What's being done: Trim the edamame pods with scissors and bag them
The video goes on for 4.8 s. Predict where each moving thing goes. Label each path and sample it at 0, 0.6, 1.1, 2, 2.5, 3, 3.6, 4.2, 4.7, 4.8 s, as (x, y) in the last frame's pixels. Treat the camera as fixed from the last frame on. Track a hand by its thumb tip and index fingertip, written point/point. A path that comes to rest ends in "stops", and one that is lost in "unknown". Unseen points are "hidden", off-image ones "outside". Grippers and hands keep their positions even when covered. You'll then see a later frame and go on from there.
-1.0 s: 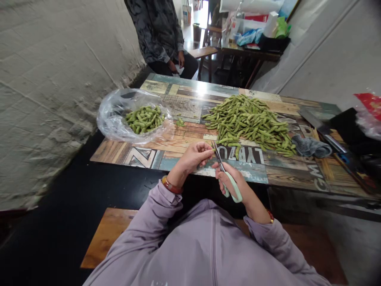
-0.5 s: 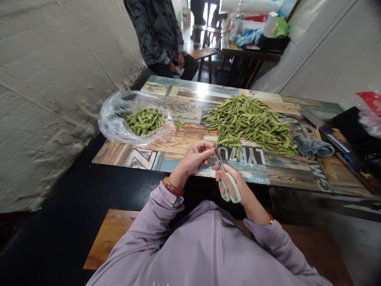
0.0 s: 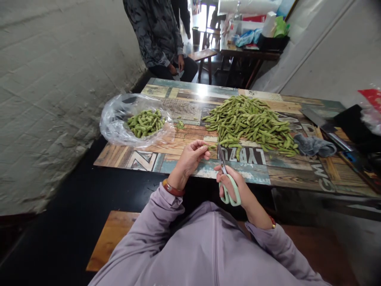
mint-handled scissors: (225, 174) (221, 174) (220, 174) (242, 161) (241, 162) (240, 161) (237, 163) (227, 177) stops
green edamame pod: hidden hidden hidden hidden (212, 141) (207, 138) (207, 140) (211, 151) stops
left hand: (210, 147)/(207, 146) (215, 152)/(209, 153) (213, 152)/(207, 151) (214, 147)/(214, 147) (209, 140)/(212, 139) (205, 139)/(207, 140) (207, 142)/(205, 144) (213, 155)/(206, 156) (213, 153)/(206, 156) (214, 151)/(209, 157)
right hand: (219, 173)/(215, 170) (213, 174)/(210, 170) (215, 170)/(212, 171) (242, 157)/(231, 158) (241, 157)/(230, 158) (240, 158)/(230, 158) (234, 161)/(227, 160) (218, 181)/(216, 173) (218, 177)/(215, 172) (217, 177)/(215, 172)

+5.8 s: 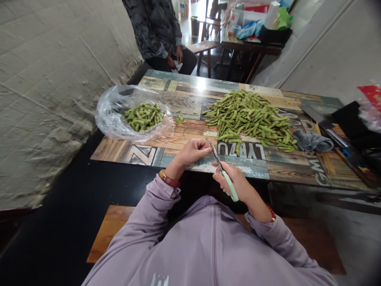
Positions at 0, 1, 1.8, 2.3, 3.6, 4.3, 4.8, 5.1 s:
mint-handled scissors: (223, 171) (224, 169) (220, 168) (220, 168) (245, 156) (249, 154) (246, 155) (241, 158)
green edamame pod: (211, 149) (209, 143) (211, 147) (211, 147) (193, 144) hidden hidden hidden
left hand: (213, 151)/(205, 155) (211, 144)/(208, 143) (216, 146)/(210, 146) (216, 146)/(210, 147) (202, 137)/(198, 140) (213, 124)/(217, 126) (226, 138)/(222, 139) (224, 141)/(216, 143)
right hand: (212, 174)/(211, 168) (217, 167)/(214, 165) (210, 169)/(209, 164) (210, 170)/(211, 168) (244, 151)/(234, 152) (250, 149)/(237, 150) (245, 151)/(235, 152) (238, 155)/(229, 155)

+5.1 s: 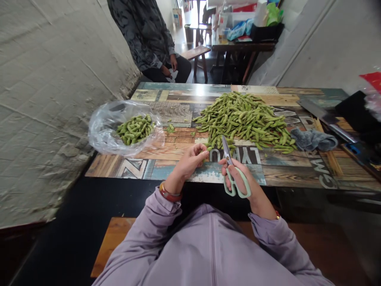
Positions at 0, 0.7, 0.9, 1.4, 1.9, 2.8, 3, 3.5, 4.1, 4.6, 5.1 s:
mint-handled scissors: (231, 167) (219, 171) (220, 171) (218, 172) (217, 173) (218, 176) (219, 177) (222, 174) (216, 174) stops
green edamame pod: (208, 151) (208, 153) (209, 154) (206, 153) (205, 153) (199, 156) (199, 156) (200, 151) stops
left hand: (211, 151)/(205, 152) (210, 152)/(206, 156) (211, 155)/(208, 158) (210, 154)/(205, 158) (209, 153)/(204, 158) (208, 155)/(203, 159) (209, 156)/(204, 161) (203, 151)/(197, 151) stops
right hand: (226, 165)/(220, 164) (216, 174)/(209, 170) (216, 174)/(210, 170) (215, 176)/(209, 171) (212, 178)/(208, 172) (208, 180)/(209, 176) (209, 180)/(212, 178) (213, 174)/(212, 170) (211, 176)/(207, 171) stops

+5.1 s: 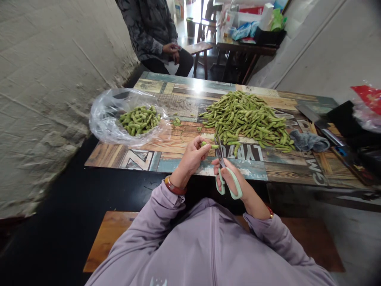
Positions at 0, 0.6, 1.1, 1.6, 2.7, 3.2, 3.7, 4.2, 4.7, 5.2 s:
mint-handled scissors: (224, 166) (224, 165) (227, 167) (255, 158) (238, 124) (229, 113) (222, 123) (228, 119) (223, 122) (218, 126)
green edamame pod: (211, 145) (211, 145) (212, 144) (192, 131) hidden hidden hidden hidden hidden hidden
left hand: (213, 145)/(207, 145) (215, 145)/(207, 145) (213, 144)/(206, 143) (200, 118)/(195, 121) (203, 118)/(205, 120) (207, 118)/(203, 122) (214, 124)/(212, 128) (210, 120)/(208, 123) (209, 117)/(204, 120) (209, 118)/(208, 120)
right hand: (220, 167)/(213, 165) (219, 164)/(214, 167) (226, 164)/(219, 166) (254, 155)/(244, 156) (240, 119)/(227, 121) (217, 115)/(219, 111) (214, 127)/(214, 122) (217, 119)/(215, 112) (213, 131)/(214, 116) (213, 136)/(212, 120)

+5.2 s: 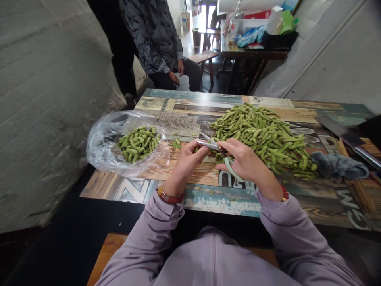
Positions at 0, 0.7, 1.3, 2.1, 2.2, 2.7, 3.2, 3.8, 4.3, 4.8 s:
mint-handled scissors: (222, 153) (221, 156) (223, 157) (223, 152) (222, 153) (220, 153) (219, 153) (220, 154) (221, 157) (237, 142)
green edamame pod: (201, 149) (200, 149) (201, 149) (201, 142) (201, 143) (209, 152) (204, 153) (204, 155) (203, 152) hidden
left hand: (210, 147)/(210, 147) (211, 148)/(209, 149) (213, 150)/(211, 152) (203, 143)/(197, 143) (204, 144)/(201, 141) (214, 148)/(211, 155) (210, 144)/(209, 152) (211, 145)/(209, 152) (209, 150)/(205, 154) (211, 138)/(206, 140)
right hand: (216, 165)/(215, 146) (213, 166)/(212, 150) (216, 167)/(217, 156) (215, 160)/(217, 145) (215, 162)/(216, 146) (215, 159)/(215, 145) (213, 163)/(213, 147) (213, 162)/(213, 149) (215, 164)/(216, 154) (227, 143)/(230, 134)

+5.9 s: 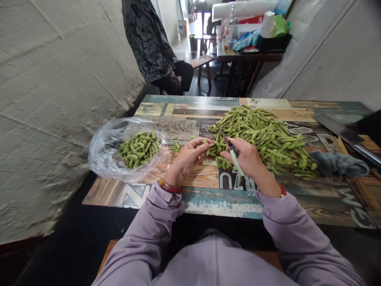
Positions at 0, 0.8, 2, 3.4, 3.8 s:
mint-handled scissors: (231, 149) (225, 153) stops
green edamame pod: (206, 143) (201, 145) (203, 148) (200, 144) (198, 143)
left hand: (212, 145)/(211, 144) (213, 145)/(207, 148) (215, 150)/(214, 150) (208, 141)/(200, 144) (207, 141)/(199, 144)
right hand: (221, 152)/(222, 141) (217, 164)/(217, 147) (217, 163)/(217, 151) (215, 161)/(217, 148) (215, 160)/(218, 151)

